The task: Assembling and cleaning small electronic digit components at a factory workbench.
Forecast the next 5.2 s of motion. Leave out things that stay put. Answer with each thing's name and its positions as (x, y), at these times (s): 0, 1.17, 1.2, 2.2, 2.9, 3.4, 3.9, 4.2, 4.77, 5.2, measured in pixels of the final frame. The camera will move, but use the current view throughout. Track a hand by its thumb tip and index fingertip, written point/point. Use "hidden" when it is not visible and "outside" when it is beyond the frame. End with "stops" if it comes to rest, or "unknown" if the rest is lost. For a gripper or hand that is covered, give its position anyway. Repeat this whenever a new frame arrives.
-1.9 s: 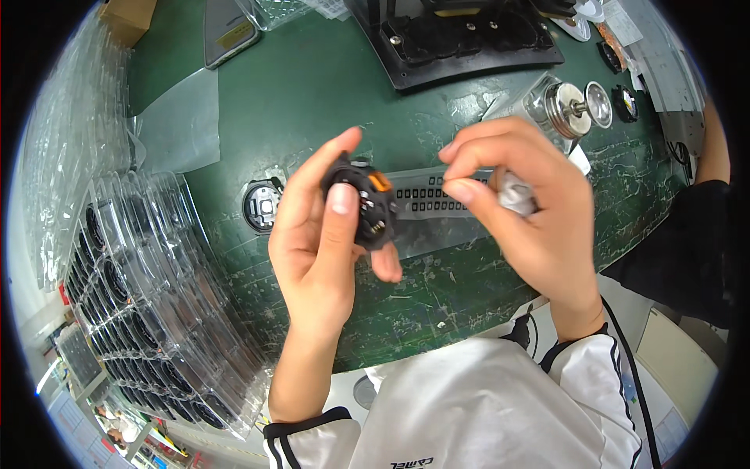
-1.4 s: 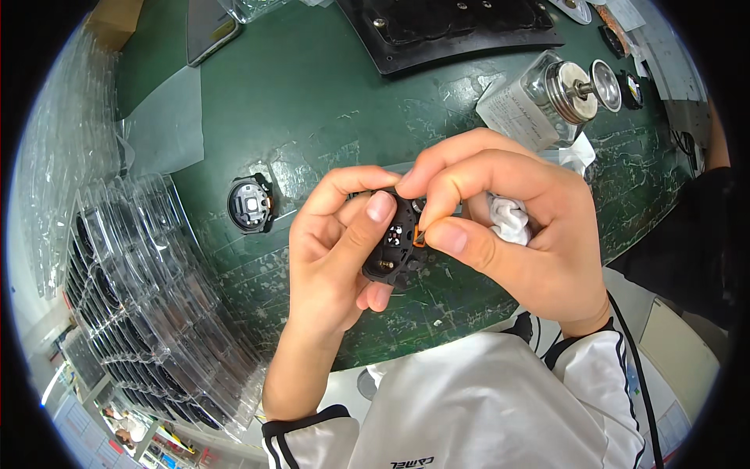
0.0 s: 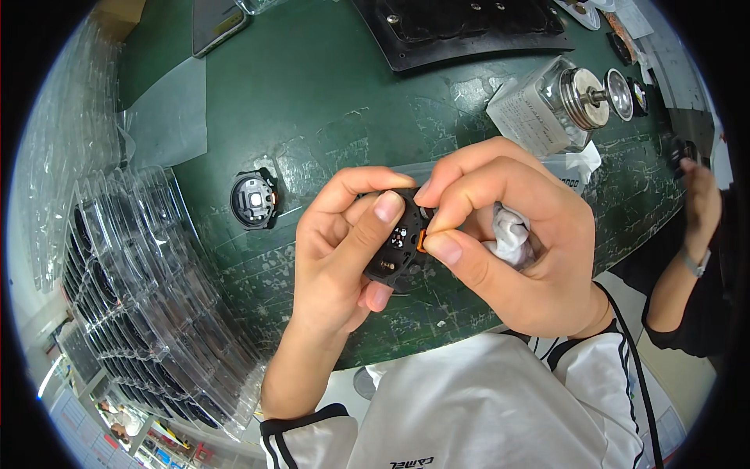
black watch case with orange button: (401, 238) (402, 252) (402, 252) (398, 258) (385, 298) (403, 307) (402, 296) (400, 299) (391, 290) (380, 299)
crumpled white cleaning cloth: (511, 234) (525, 282) (525, 282) (525, 312) (508, 268) (439, 291) (421, 321) (494, 261) (426, 293) (561, 243)
left hand: (383, 194)/(401, 181) (388, 207)/(412, 193) (389, 207)/(412, 193) (384, 212)/(407, 193) (363, 243)/(393, 222) (386, 255)/(409, 231) (385, 250)/(412, 226) (386, 250)/(413, 230) (383, 235)/(405, 214) (352, 244)/(388, 216)
right hand: (440, 240)/(446, 226) (465, 246)/(439, 244) (465, 245)/(440, 245) (446, 259)/(447, 255) (528, 270)/(482, 245) (466, 323)/(478, 329) (436, 381)/(424, 393) (499, 319)/(557, 311) (437, 351)/(433, 368) (597, 247)/(598, 251)

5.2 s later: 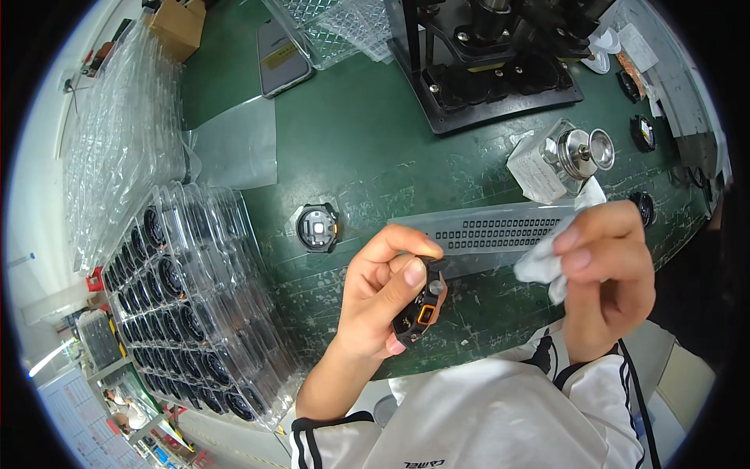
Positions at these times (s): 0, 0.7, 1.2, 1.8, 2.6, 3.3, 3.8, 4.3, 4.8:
black watch case with orange button: (420, 305) (395, 300) (399, 301) (401, 299) (401, 300) (399, 298) stops
crumpled white cleaning cloth: (544, 263) (612, 213) (644, 230) (628, 215) (628, 216) (627, 226) (641, 228) (630, 224) (624, 232)
left hand: (402, 264)/(428, 245) (378, 260)/(403, 247) (380, 258)/(407, 246) (381, 259)/(408, 247) (383, 262)/(410, 247) (381, 259)/(407, 244) (384, 257)/(406, 246) (382, 258)/(405, 247) (379, 257)/(401, 242)
right hand: (571, 265)/(570, 267) (631, 198)/(625, 150) (630, 205)/(621, 165) (631, 203)/(620, 166) (629, 194)/(618, 153) (623, 207)/(611, 169) (627, 203)/(619, 164) (626, 203)/(618, 163) (617, 210)/(605, 173)

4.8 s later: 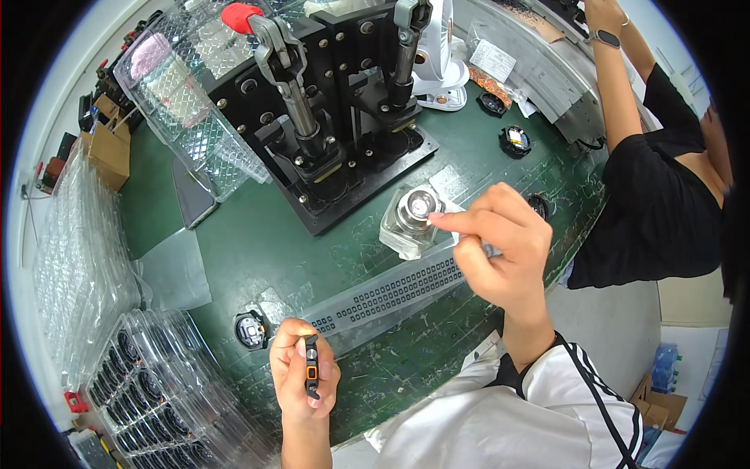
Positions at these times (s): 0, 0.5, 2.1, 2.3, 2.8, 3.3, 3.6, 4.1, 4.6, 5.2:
black watch case with orange button: (312, 366) (314, 366) (338, 352) (338, 361) (341, 369) (344, 375) (287, 355) (238, 335) stops
crumpled white cleaning cloth: (490, 250) (453, 203) (358, 346) (377, 337) (372, 337) (442, 316) (439, 310) stops
stack of three black watch cases: hidden hidden hidden hidden hidden hidden hidden (557, 208) (557, 208) (532, 247)
left hand: (291, 341)/(304, 327) (294, 339)/(306, 325) (325, 327)/(337, 315) (323, 331)/(338, 317) (329, 340)/(339, 325) (324, 349)/(343, 330) (263, 332)/(264, 323) (223, 326)/(221, 323) (221, 324)/(213, 311) (224, 327)/(202, 307)
right hand: (476, 235)/(444, 215) (451, 204)/(451, 162) (369, 373)/(358, 375) (388, 359)/(366, 346) (379, 382)/(365, 374) (451, 326)/(455, 323) (483, 318)/(484, 285) (546, 277)/(545, 271) (592, 227)/(582, 188) (521, 260)/(561, 214)

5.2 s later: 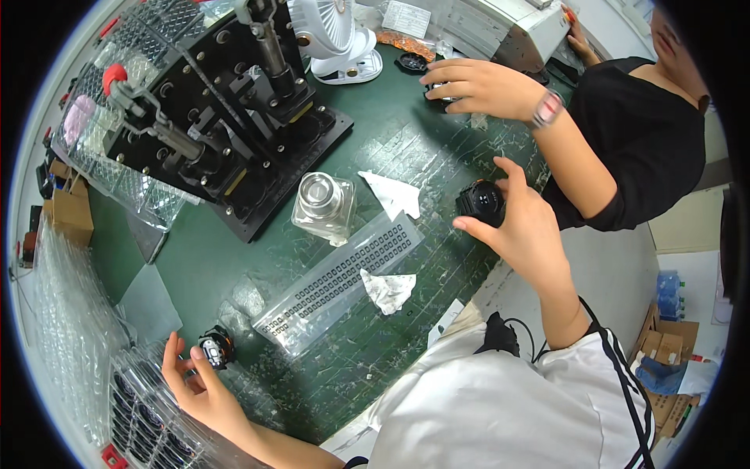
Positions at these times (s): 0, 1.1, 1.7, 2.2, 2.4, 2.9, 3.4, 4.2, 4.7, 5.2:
clear sheet of small black adhesive parts: (340, 281) (340, 281) (322, 320) (318, 318) (315, 321) (288, 325) stops
stack of three black watch cases: (480, 204) (285, 356) (248, 326) (267, 321) (273, 321) (282, 333) (286, 337) (288, 334) (289, 337) (282, 344)
left hand: (193, 350)/(172, 336) (282, 344)/(241, 372) (227, 336)/(227, 314) (245, 324)/(238, 302) (245, 319)/(247, 300) (242, 325)/(250, 303) (247, 331)/(253, 307) (251, 328)/(256, 306) (247, 329)/(254, 308) (243, 338)/(249, 314)
right hand: (468, 221)/(503, 163) (288, 410)/(291, 289) (317, 301)/(297, 292) (319, 304)/(310, 297) (327, 310)/(310, 300) (291, 313)/(285, 305) (294, 325)/(283, 319) (299, 321)/(289, 317) (303, 321)/(286, 318) (302, 326)/(287, 330)

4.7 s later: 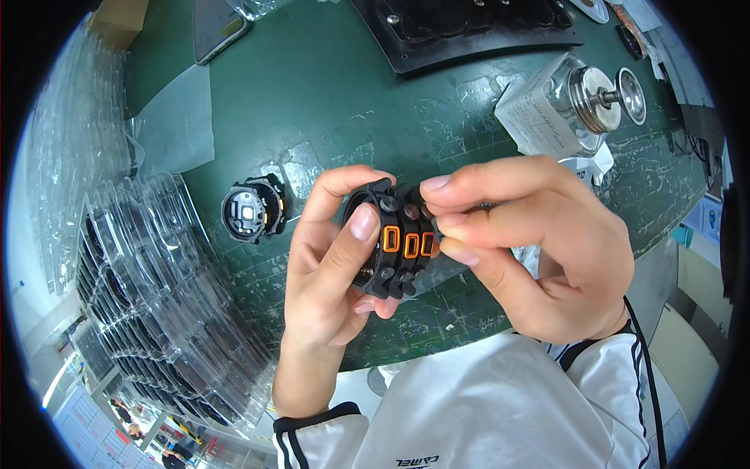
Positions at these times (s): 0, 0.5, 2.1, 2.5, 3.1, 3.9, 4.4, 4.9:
clear sheet of small black adhesive parts: (448, 267) (448, 267) (441, 225) (424, 216) (450, 203) (483, 220) stops
stack of three black watch cases: (393, 239) (377, 250) (331, 224) (358, 219) (395, 241) stops
left hand: (351, 207)/(373, 174) (341, 221)/(364, 181) (272, 202)/(317, 156) (313, 192)/(341, 158) (360, 204)/(384, 176) (371, 202)/(385, 179) (371, 200)/(383, 178) (366, 203)/(388, 183)
right hand: (463, 238)/(458, 225) (457, 245)/(456, 250) (444, 218)/(443, 189) (452, 217)/(444, 196) (485, 197)/(482, 182) (447, 241)/(447, 222) (447, 240)/(447, 220) (447, 247)/(449, 232)

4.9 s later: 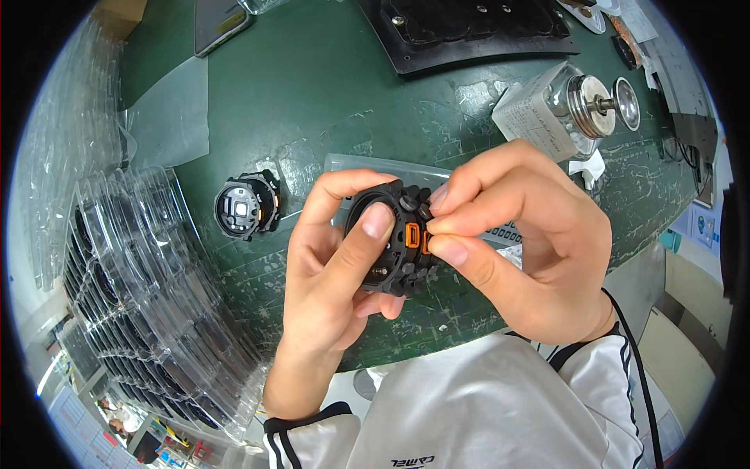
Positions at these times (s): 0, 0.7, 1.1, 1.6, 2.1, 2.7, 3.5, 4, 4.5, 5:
clear sheet of small black adhesive parts: (428, 182) (428, 182) (431, 206) (432, 248) (438, 223) (431, 225) (507, 240) stops
stack of three black watch cases: (393, 237) (383, 245) (330, 237) (331, 235) (344, 201) (369, 211) (409, 244) (404, 238) (402, 242) (395, 259)
left hand: (368, 201)/(387, 182) (354, 220)/(378, 182) (288, 208)/(311, 169) (279, 203)/(307, 163) (312, 181)/(326, 153) (345, 186)/(346, 157) (396, 212)/(407, 185) (394, 209)/(405, 183) (394, 213)/(404, 183) (379, 226)/(393, 188)
right hand: (448, 246)/(452, 231) (443, 258)/(446, 251) (463, 223)/(465, 180) (457, 233)/(461, 201) (460, 202)/(459, 186) (455, 208)/(449, 194) (466, 250)/(465, 235) (456, 243)/(457, 227) (454, 242)/(456, 227) (448, 269)/(446, 259)

